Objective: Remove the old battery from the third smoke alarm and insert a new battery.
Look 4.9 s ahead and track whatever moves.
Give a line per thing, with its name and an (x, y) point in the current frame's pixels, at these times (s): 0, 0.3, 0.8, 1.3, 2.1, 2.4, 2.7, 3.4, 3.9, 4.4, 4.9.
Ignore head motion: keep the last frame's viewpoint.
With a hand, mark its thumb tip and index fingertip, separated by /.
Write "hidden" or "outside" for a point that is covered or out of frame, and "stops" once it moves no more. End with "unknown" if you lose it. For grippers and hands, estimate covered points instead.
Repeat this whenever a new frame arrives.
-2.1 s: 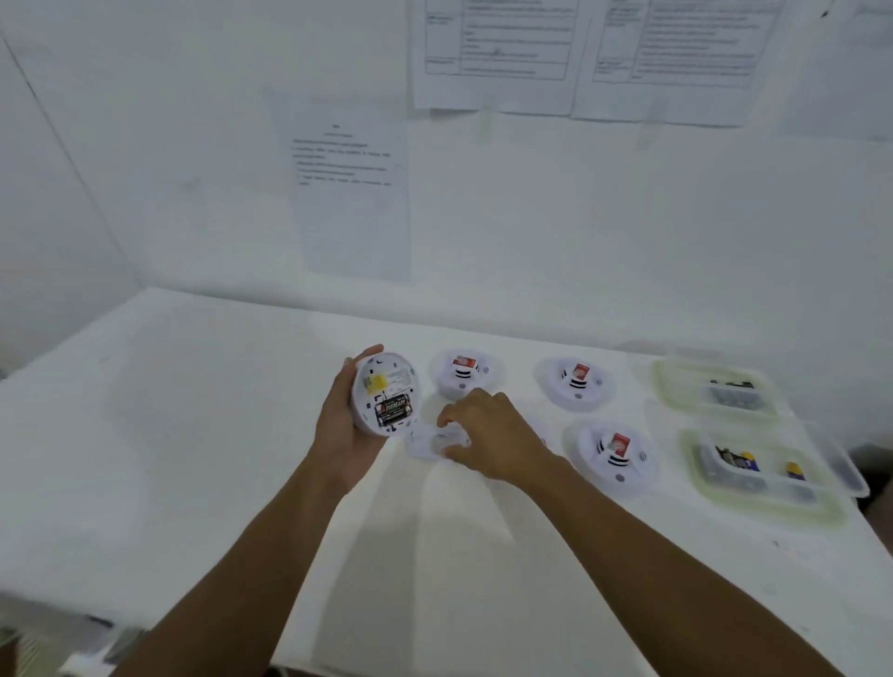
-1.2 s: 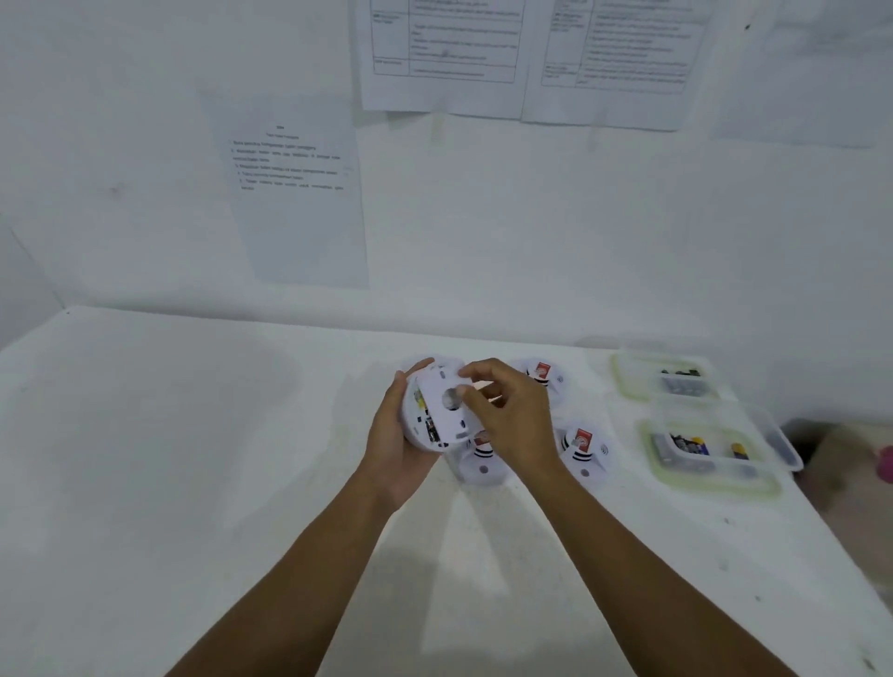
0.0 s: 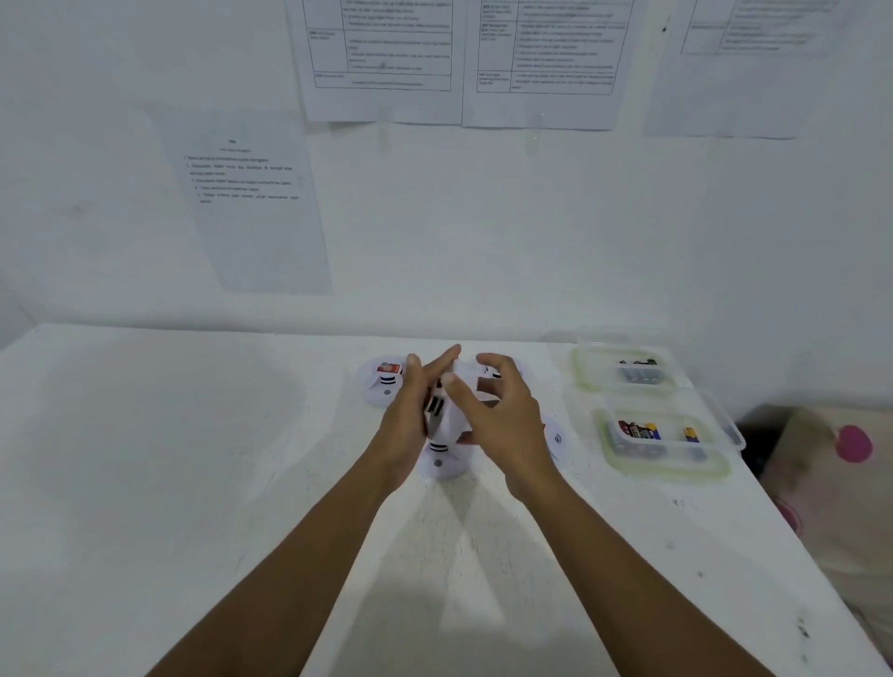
white round smoke alarm: (446, 408) (486, 399) (497, 411) (503, 402) (497, 397) (497, 400) (497, 402) (506, 397) (512, 392) (509, 402) (492, 404)
left hand: (414, 357)/(454, 348) (460, 390)/(452, 361) (477, 410)/(470, 377) (484, 404)/(476, 368) (479, 399)/(473, 365) (477, 401)/(473, 367) (476, 403)/(472, 370) (483, 399)/(481, 369) (488, 395)/(487, 366) (486, 402)/(483, 372) (472, 404)/(469, 373)
right hand: (451, 376)/(472, 354) (500, 396)/(504, 360) (494, 434)/(511, 385) (499, 424)/(517, 379) (493, 417)/(510, 374) (506, 409)/(512, 375) (506, 409)/(510, 377) (514, 402)/(515, 376) (520, 398)/(521, 370) (517, 405)/(518, 377) (500, 412)/(504, 378)

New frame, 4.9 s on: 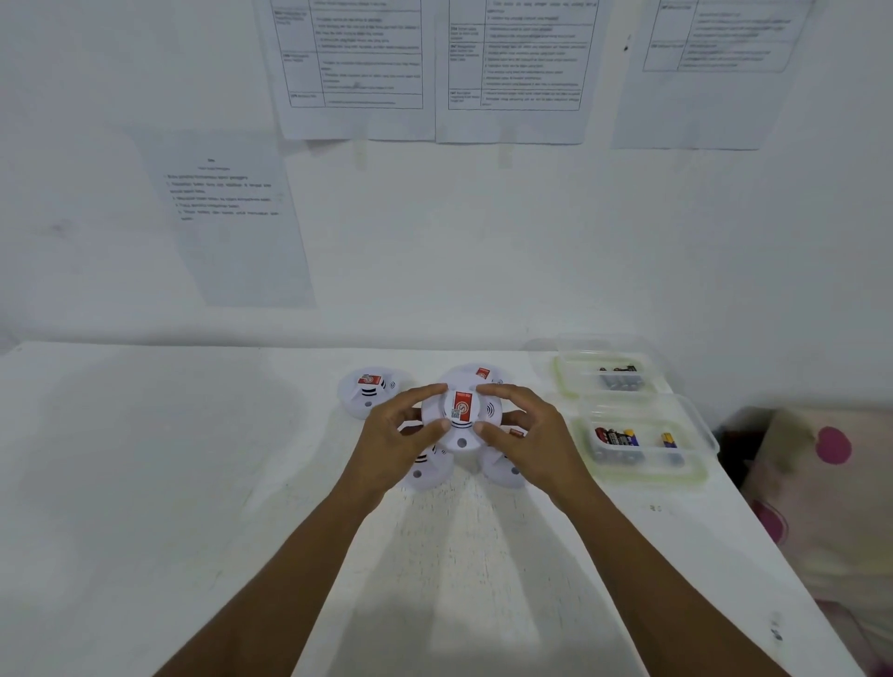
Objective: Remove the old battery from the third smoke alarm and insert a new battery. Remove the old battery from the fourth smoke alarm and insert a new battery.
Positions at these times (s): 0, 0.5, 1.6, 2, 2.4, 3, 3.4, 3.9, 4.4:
white round smoke alarm: (462, 415) (440, 418) (325, 456) stops
white round smoke alarm: (371, 391) (371, 391) (371, 391) (371, 391) (386, 382) (410, 361) (395, 370) (332, 371) (358, 371)
white plastic cover plate: hidden hidden hidden hidden hidden (412, 354) (402, 361) (396, 388) hidden
blue and yellow battery: hidden hidden hidden hidden hidden hidden hidden (333, 376) (361, 377)
blue and yellow battery: hidden hidden hidden hidden hidden hidden hidden (339, 387) (363, 391)
left hand: (446, 415)/(443, 384) (424, 420)/(421, 388) (311, 457)/(315, 435) (356, 408)/(355, 381) (403, 394)/(400, 365) (392, 331)/(411, 321) (379, 337)/(398, 331) (303, 344)/(328, 336) (331, 348)/(357, 338)
right hand: (475, 423)/(480, 388) (452, 429)/(458, 390) (329, 455)/(341, 433) (385, 409)/(381, 393) (435, 391)/(422, 387) (401, 367)/(419, 337) (392, 379)/(399, 356) (410, 367)/(403, 373) (364, 386)/(365, 372)

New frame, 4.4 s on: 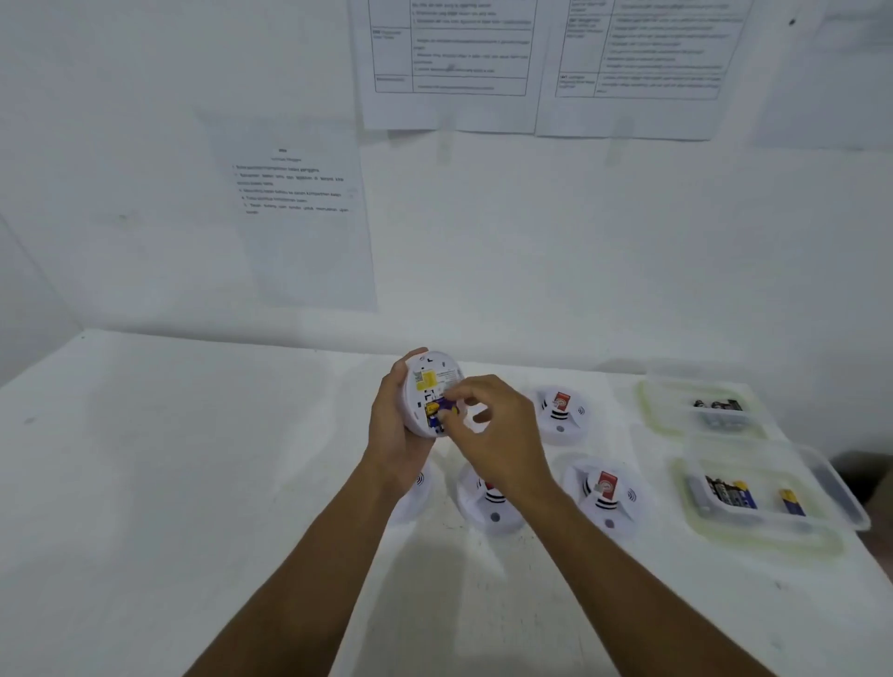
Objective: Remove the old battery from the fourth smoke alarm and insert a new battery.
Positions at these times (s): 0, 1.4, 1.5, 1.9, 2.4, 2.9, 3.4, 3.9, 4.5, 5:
white round smoke alarm: (431, 392) (661, 439) (679, 443) (681, 447) (718, 444) (704, 431) (680, 413) (645, 392) (646, 382) (644, 377)
blue and yellow battery: (441, 405) (773, 477) (759, 497) stops
blue and yellow battery: (438, 417) (667, 467) (687, 472) (690, 474) (699, 470) (778, 478) (783, 500) stops
black battery: hidden hidden hidden hidden hidden hidden hidden hidden (680, 399) (659, 398)
left hand: (406, 367)/(432, 356) (646, 408)/(667, 398) (669, 414)/(684, 400) (665, 414)/(681, 405) (711, 413)/(719, 400) (685, 393)/(710, 391) (663, 377)/(682, 373) (627, 358)/(646, 354) (619, 351)/(650, 354) (621, 344)/(638, 348)
right hand: (442, 414)/(444, 398) (775, 454)/(778, 456) (768, 468)/(775, 470) (803, 446)/(790, 444) (730, 456)/(725, 464) (788, 457)/(800, 458) (769, 400)/(766, 408) (691, 404)/(691, 394) (700, 382)/(699, 390) (708, 384)/(694, 386)

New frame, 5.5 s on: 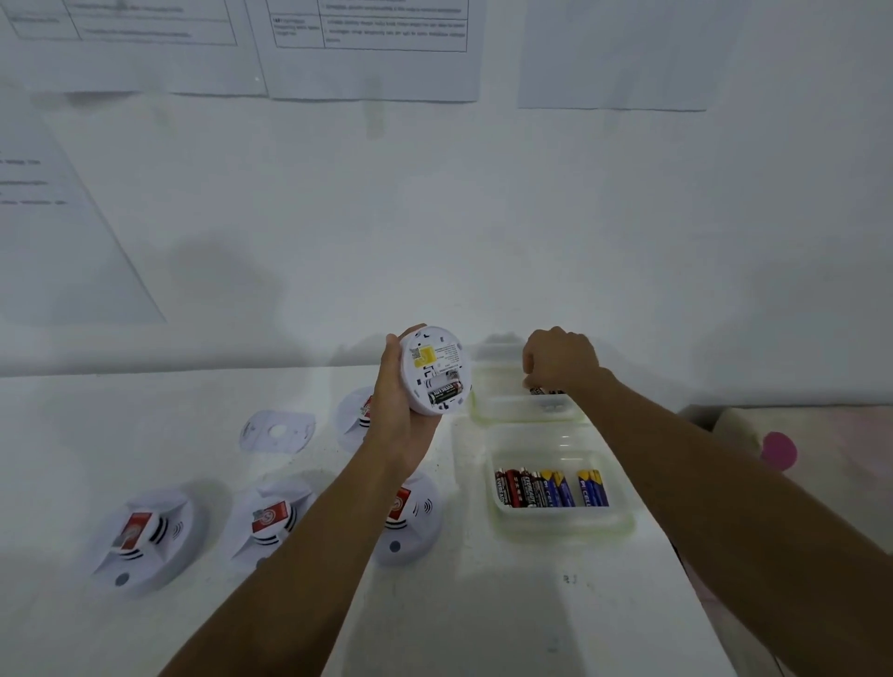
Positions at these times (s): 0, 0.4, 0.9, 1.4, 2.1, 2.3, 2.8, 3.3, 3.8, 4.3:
white round smoke alarm: (434, 370) (436, 374) (439, 395) (340, 428) (142, 425) (140, 423) (210, 422) (280, 437) (264, 460) (313, 455)
white plastic cover plate: (278, 431) (278, 431) (278, 431) (278, 431) (266, 433) (268, 430) (259, 411) (287, 436) (298, 439) hidden
black battery: (446, 392) (447, 396) (447, 428) (351, 456) (157, 450) (156, 448) (224, 448) hidden hidden hidden
black battery: hidden (525, 372) (447, 416) (351, 441) (153, 437) (151, 435) (220, 435) hidden hidden hidden
left hand: (396, 341)/(431, 335) (397, 344)/(431, 340) (399, 362)/(436, 359) (294, 396)/(339, 384) (77, 398)/(141, 381) (72, 400)/(137, 381) (156, 391)/(217, 376) (226, 408)/(300, 398) (243, 424)/(288, 408) (241, 397)/(295, 376)
right hand: (531, 387)/(531, 376) (529, 354)/(523, 353) (451, 426)/(452, 415) (333, 451)/(390, 402) (245, 458)/(249, 420) (250, 445)/(253, 410) (248, 392)/(261, 377) (250, 464)/(267, 420) (267, 449)/(284, 419) (320, 434)/(333, 391)

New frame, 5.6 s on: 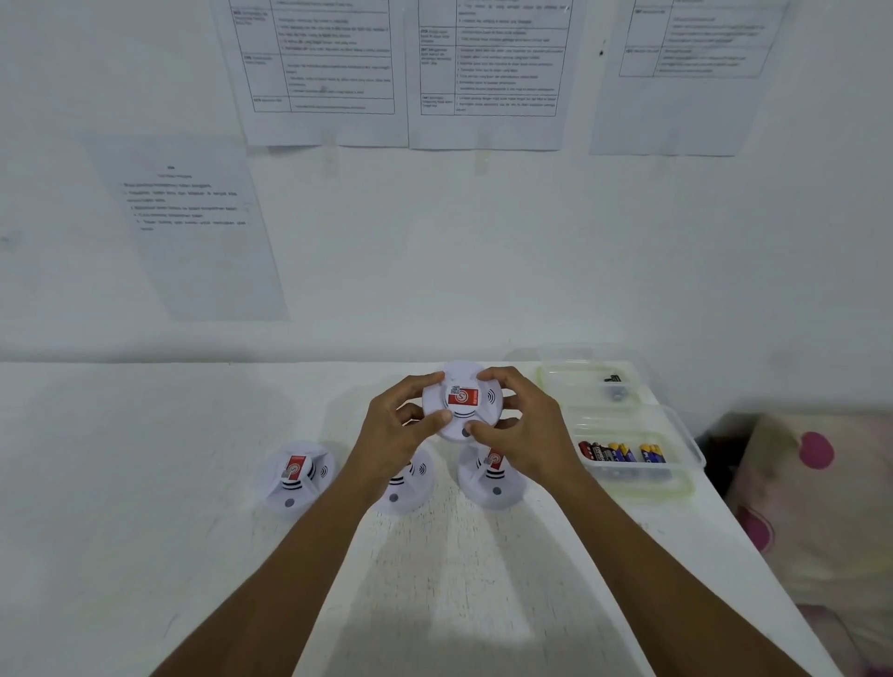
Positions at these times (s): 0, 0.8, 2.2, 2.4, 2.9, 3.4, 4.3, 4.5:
white round smoke alarm: (463, 402) (462, 400) (458, 395) (458, 395) (457, 397) (456, 395) (451, 392) (442, 392)
left hand: (452, 410)/(444, 375) (452, 405)/(448, 371) (446, 396)/(445, 365) (447, 397)/(446, 366) (445, 398)/(445, 366) (445, 396)/(445, 365) (440, 393)/(441, 363) (433, 401)/(430, 366)
right hand: (465, 425)/(478, 380) (471, 410)/(480, 377) (473, 400)/(473, 373) (473, 399)/(473, 372) (472, 400)/(471, 372) (469, 398)/(470, 372) (465, 395)/(466, 367) (452, 402)/(456, 369)

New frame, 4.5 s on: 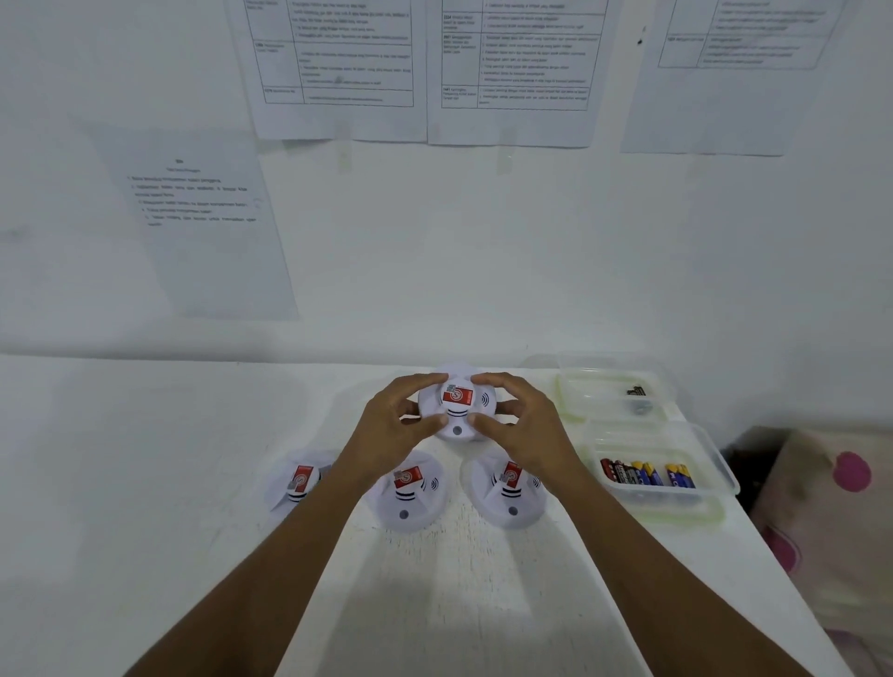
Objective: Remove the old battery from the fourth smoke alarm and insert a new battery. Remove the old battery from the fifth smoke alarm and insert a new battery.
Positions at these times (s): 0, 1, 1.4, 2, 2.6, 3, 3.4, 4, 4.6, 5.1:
white round smoke alarm: (458, 403) (367, 404) stops
white round smoke alarm: hidden (472, 406) (472, 406) (472, 383) (467, 384) (424, 382) (425, 383) (454, 392) (474, 403) (556, 417)
white plastic cover plate: hidden hidden hidden hidden (489, 377) (497, 382) (506, 412) (506, 412) (506, 412) hidden
blue and yellow battery: hidden hidden hidden hidden hidden (431, 390) (431, 394) (465, 404) (497, 401) (670, 472)
left hand: (448, 414)/(446, 376) (358, 401)/(357, 379) (424, 404)/(421, 365) (485, 374)/(480, 355) (451, 353)/(473, 347) (398, 354)/(423, 343) (399, 355)/(427, 346) (435, 366)/(460, 352) (460, 376)/(486, 369) (538, 387)/(563, 381)
right hand: (468, 416)/(473, 380) (371, 403)/(374, 382) (478, 381)/(473, 370) (501, 382)/(498, 361) (462, 397)/(478, 360) (513, 372)/(500, 368) (502, 394)/(492, 391) (451, 414)/(463, 392) (499, 404)/(494, 396) (659, 452)/(669, 461)

